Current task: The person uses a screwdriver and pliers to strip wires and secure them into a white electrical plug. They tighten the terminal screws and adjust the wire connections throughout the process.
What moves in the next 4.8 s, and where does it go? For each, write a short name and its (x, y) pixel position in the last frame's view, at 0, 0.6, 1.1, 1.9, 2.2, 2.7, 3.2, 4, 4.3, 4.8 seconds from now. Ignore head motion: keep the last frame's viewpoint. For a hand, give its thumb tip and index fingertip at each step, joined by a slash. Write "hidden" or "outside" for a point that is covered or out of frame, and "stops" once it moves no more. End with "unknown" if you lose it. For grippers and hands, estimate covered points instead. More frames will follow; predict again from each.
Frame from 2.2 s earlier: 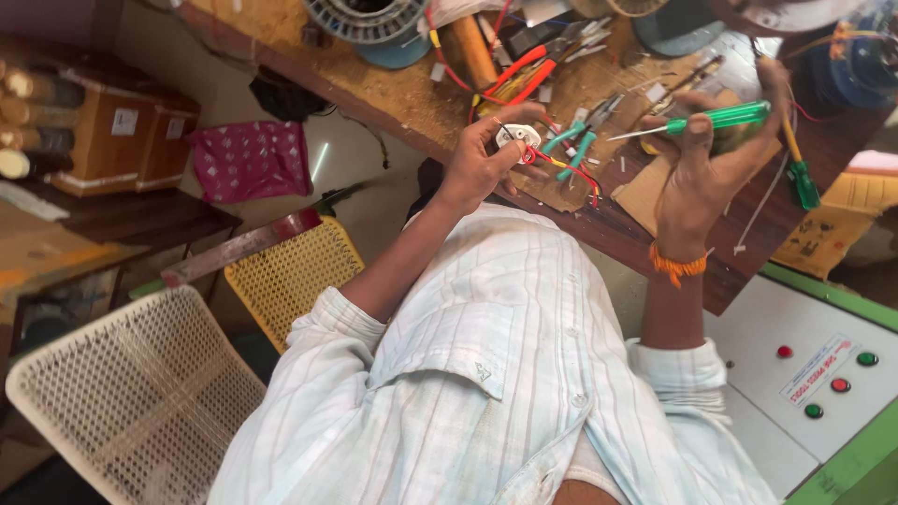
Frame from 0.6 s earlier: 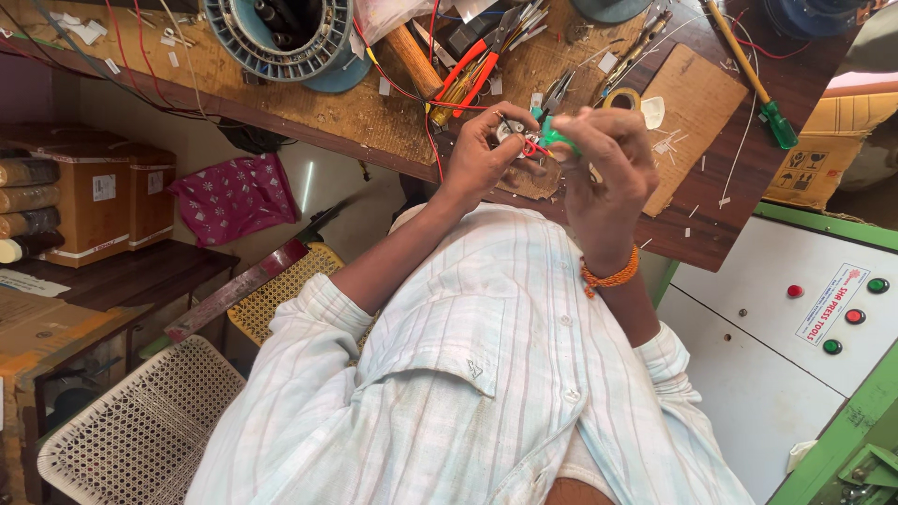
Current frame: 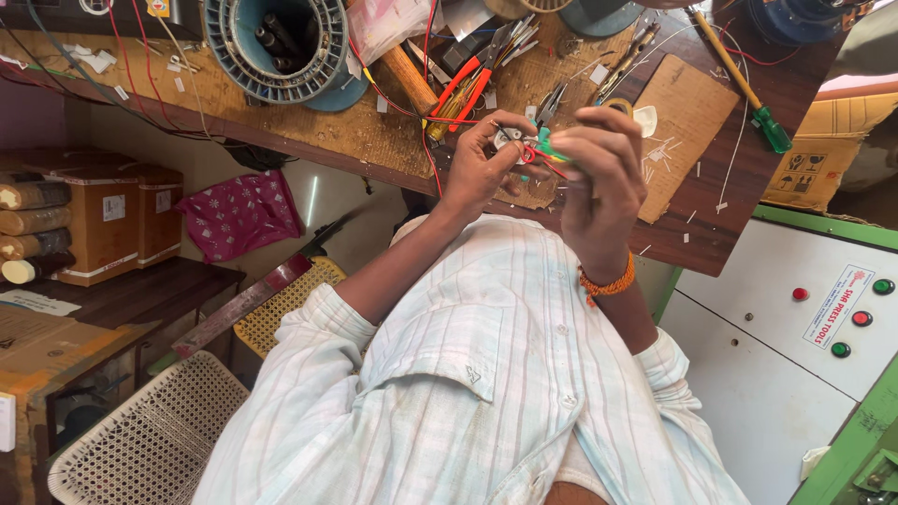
white electrical plug with short wires: (508, 139) (511, 132) (513, 150) (490, 175) (489, 173) (498, 174) (476, 178) (495, 183) (508, 181) (499, 170)
green-handled screwdriver with steel shaft: (550, 147) (559, 159) (557, 170) (532, 198) (541, 189) (550, 192) hidden hidden hidden (560, 175)
left hand: (521, 146)/(533, 128) (518, 137)/(529, 110) (526, 157)/(536, 126) (499, 180)/(510, 154) (499, 179)/(513, 157) (506, 184)/(520, 166) (487, 184)/(503, 164) (498, 192)/(520, 161) (508, 194)/(530, 160) (496, 175)/(512, 150)
right hand: (565, 157)/(562, 141) (537, 147)/(546, 143) (533, 153)/(545, 161) (509, 179)/(521, 185) (511, 176)/(519, 183) (519, 176)/(527, 182) (493, 189)/(504, 185) (507, 188)/(522, 192) (521, 184)/(533, 188) (541, 163)/(543, 169)

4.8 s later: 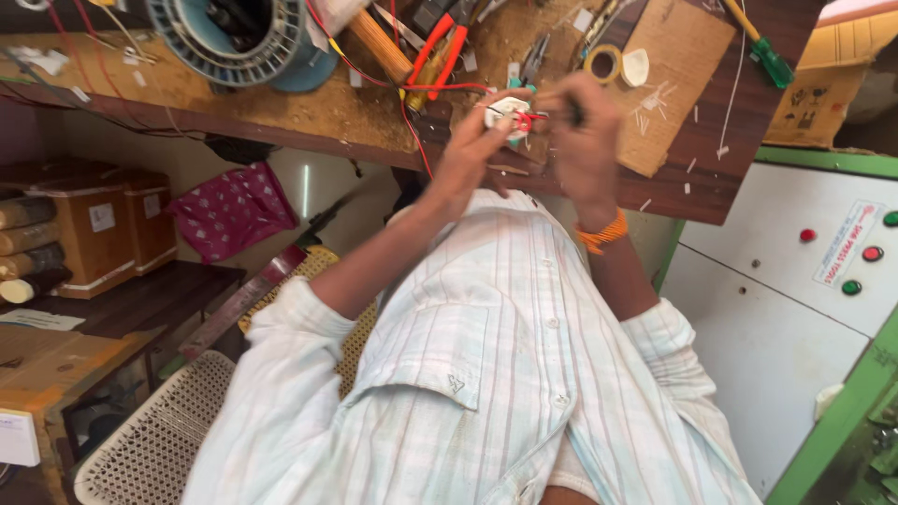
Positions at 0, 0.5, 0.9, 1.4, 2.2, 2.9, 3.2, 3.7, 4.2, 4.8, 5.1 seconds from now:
white electrical plug with short wires: (508, 115) (523, 130) (574, 172) (569, 161) (552, 172) (555, 168) (546, 173) (544, 166) (542, 153) (549, 128) (543, 120)
green-handled screwdriver with steel shaft: (572, 112) (590, 203) (628, 225) (708, 195) (635, 231) (642, 229) (613, 233) (608, 224) (608, 211) (622, 181) (619, 153)
left hand: (506, 120)/(519, 93) (541, 157)/(529, 102) (588, 192)/(596, 159) (587, 169)/(592, 148) (572, 180)/(575, 159) (571, 177)/(578, 157) (561, 182)/(569, 164) (560, 174)/(569, 158) (558, 162)/(567, 145) (564, 134)/(573, 119) (560, 126)/(568, 109)
right hand: (551, 101)/(554, 108) (592, 197)/(606, 164) (648, 219)/(657, 188) (711, 193)/(775, 174) (615, 224)/(681, 220) (628, 221)/(666, 221) (605, 228)/(632, 231) (600, 226)/(624, 232) (601, 210)/(625, 217) (613, 181)/(640, 184) (605, 159)/(646, 147)

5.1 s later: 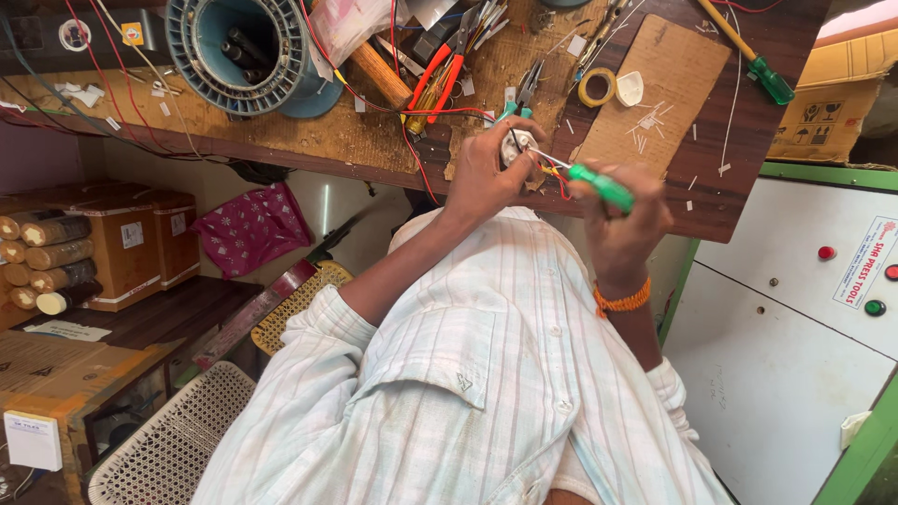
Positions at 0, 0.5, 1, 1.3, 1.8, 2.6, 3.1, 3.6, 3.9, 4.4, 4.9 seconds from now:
white electrical plug with short wires: (518, 146) (533, 124) (545, 130) (548, 124) (539, 138) (570, 118) (535, 146) (519, 149) (521, 145) (552, 107) (556, 77)
green-handled screwdriver with steel shaft: (582, 175) (603, 147) (610, 143) (613, 150) (610, 175) (610, 141) (575, 157) (559, 165) (560, 168) (587, 137) (606, 99)
left hand: (534, 151)/(541, 135) (550, 129)/(555, 114) (558, 135)/(562, 122) (561, 131)/(570, 113) (553, 143)/(560, 122) (525, 129)/(540, 91) (495, 117)/(520, 120) (512, 122)/(510, 126) (515, 113)/(518, 112) (551, 129)/(561, 78) (566, 106)/(576, 59)
right hand: (571, 181)/(606, 170) (584, 146)/(634, 122) (591, 154)/(637, 134) (596, 164)/(642, 152) (593, 173)/(642, 183) (552, 141)/(579, 90) (528, 171)/(533, 130) (507, 174)/(523, 132) (507, 171)/(528, 123) (561, 122)/(558, 89) (583, 72)/(592, 47)

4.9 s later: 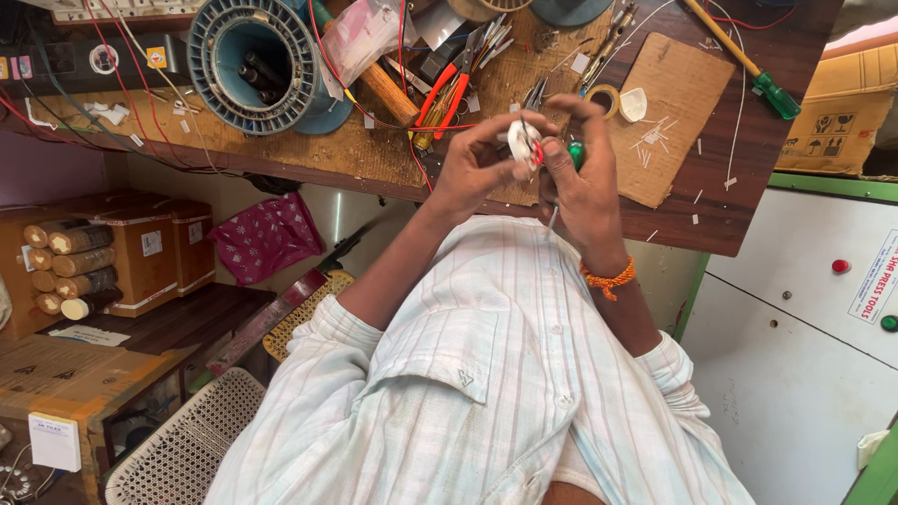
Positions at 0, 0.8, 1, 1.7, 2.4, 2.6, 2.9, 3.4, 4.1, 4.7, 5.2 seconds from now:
white electrical plug with short wires: (523, 142) (509, 117) (514, 128) (500, 141) (499, 158) (515, 155) (511, 155) (509, 134) (497, 124) (492, 177) (505, 171)
green-handled screwdriver with steel shaft: (571, 164) (564, 145) (572, 151) (568, 160) (551, 170) (578, 165) (571, 159) (579, 164) (559, 164) (548, 175) (556, 189)
left hand: (532, 172)/(544, 123) (505, 126)/(515, 97) (511, 136)/(523, 111) (504, 164)/(502, 119) (506, 180)/(511, 138) (520, 179)/(530, 135) (513, 181)/(504, 107) (499, 142)/(503, 110) (496, 140)/(489, 103) (495, 180)/(499, 164) (497, 160)/(496, 164)
right hand: (546, 141)/(559, 113) (529, 138)/(538, 131) (545, 143)/(549, 144) (513, 153)/(529, 131) (524, 156)/(533, 149) (538, 152)/(553, 145) (526, 146)/(529, 133) (535, 141)/(539, 136) (527, 136)/(529, 132) (506, 172)/(503, 166) (508, 173)/(512, 165)

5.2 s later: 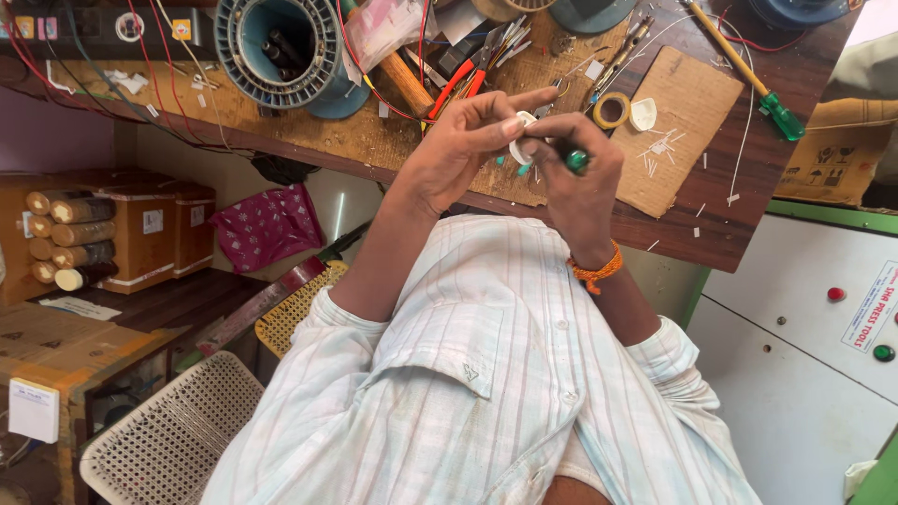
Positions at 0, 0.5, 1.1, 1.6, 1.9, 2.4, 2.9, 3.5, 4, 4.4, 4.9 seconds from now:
white electrical plug with short wires: (523, 137) (534, 117) (537, 113) (529, 118) (535, 117) (547, 127) (557, 116) (519, 92) (529, 93) (519, 103) (513, 104)
green-handled screwdriver with steel shaft: (575, 161) (590, 155) (568, 173) (568, 172) (577, 164) (601, 170) (609, 161) (606, 127) (598, 131) (583, 146) (564, 142)
left hand: (517, 122)/(515, 129) (538, 147)/(541, 86) (521, 134)/(517, 118) (513, 121)/(515, 117) (513, 133)/(525, 121) (525, 153)/(519, 90) (564, 146)/(552, 77) (532, 125)/(518, 57) (542, 124)/(523, 54) (533, 134)/(511, 66) (527, 132)/(508, 71)
right hand: (526, 141)/(531, 133) (545, 123)/(552, 115) (525, 137)/(535, 131) (526, 140)/(536, 128) (536, 131)/(545, 126) (553, 140)/(560, 138) (587, 107)/(592, 101) (561, 94)/(580, 73) (553, 95)/(556, 85) (552, 122)/(549, 106) (542, 124)/(538, 115)

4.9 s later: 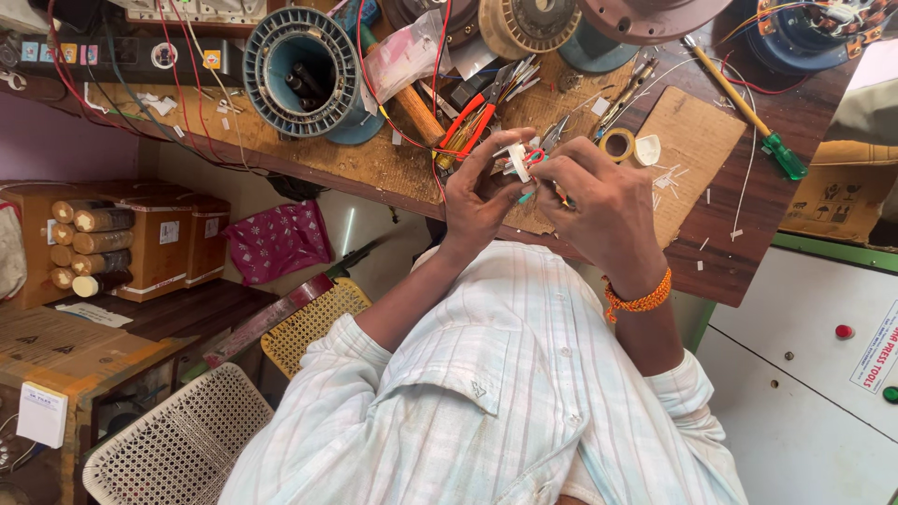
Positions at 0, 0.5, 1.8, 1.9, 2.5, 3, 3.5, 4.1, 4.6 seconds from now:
white electrical plug with short wires: (518, 161) (519, 171) (500, 188) (500, 185) (494, 165) (507, 189) (510, 170) (505, 158) (507, 177)
green-handled screwdriver with steel shaft: (565, 201) (568, 210) hidden hidden (619, 227) (559, 236) (567, 220) (557, 197) (553, 197)
left hand: (531, 186)/(514, 131) (531, 194)/(517, 141) (502, 197)/(508, 160) (499, 195)/(505, 158) (486, 177)/(496, 128) (494, 204)/(516, 166) (498, 194)/(525, 186) (493, 181)/(521, 174) (491, 190)/(514, 155)
right hand: (545, 182)/(541, 175) (531, 187)/(539, 174) (506, 199)/(505, 153) (510, 193)/(512, 154) (609, 224)/(650, 181) (540, 235)/(587, 241) (550, 217)/(600, 224) (542, 196)/(586, 192) (534, 202)/(576, 177)

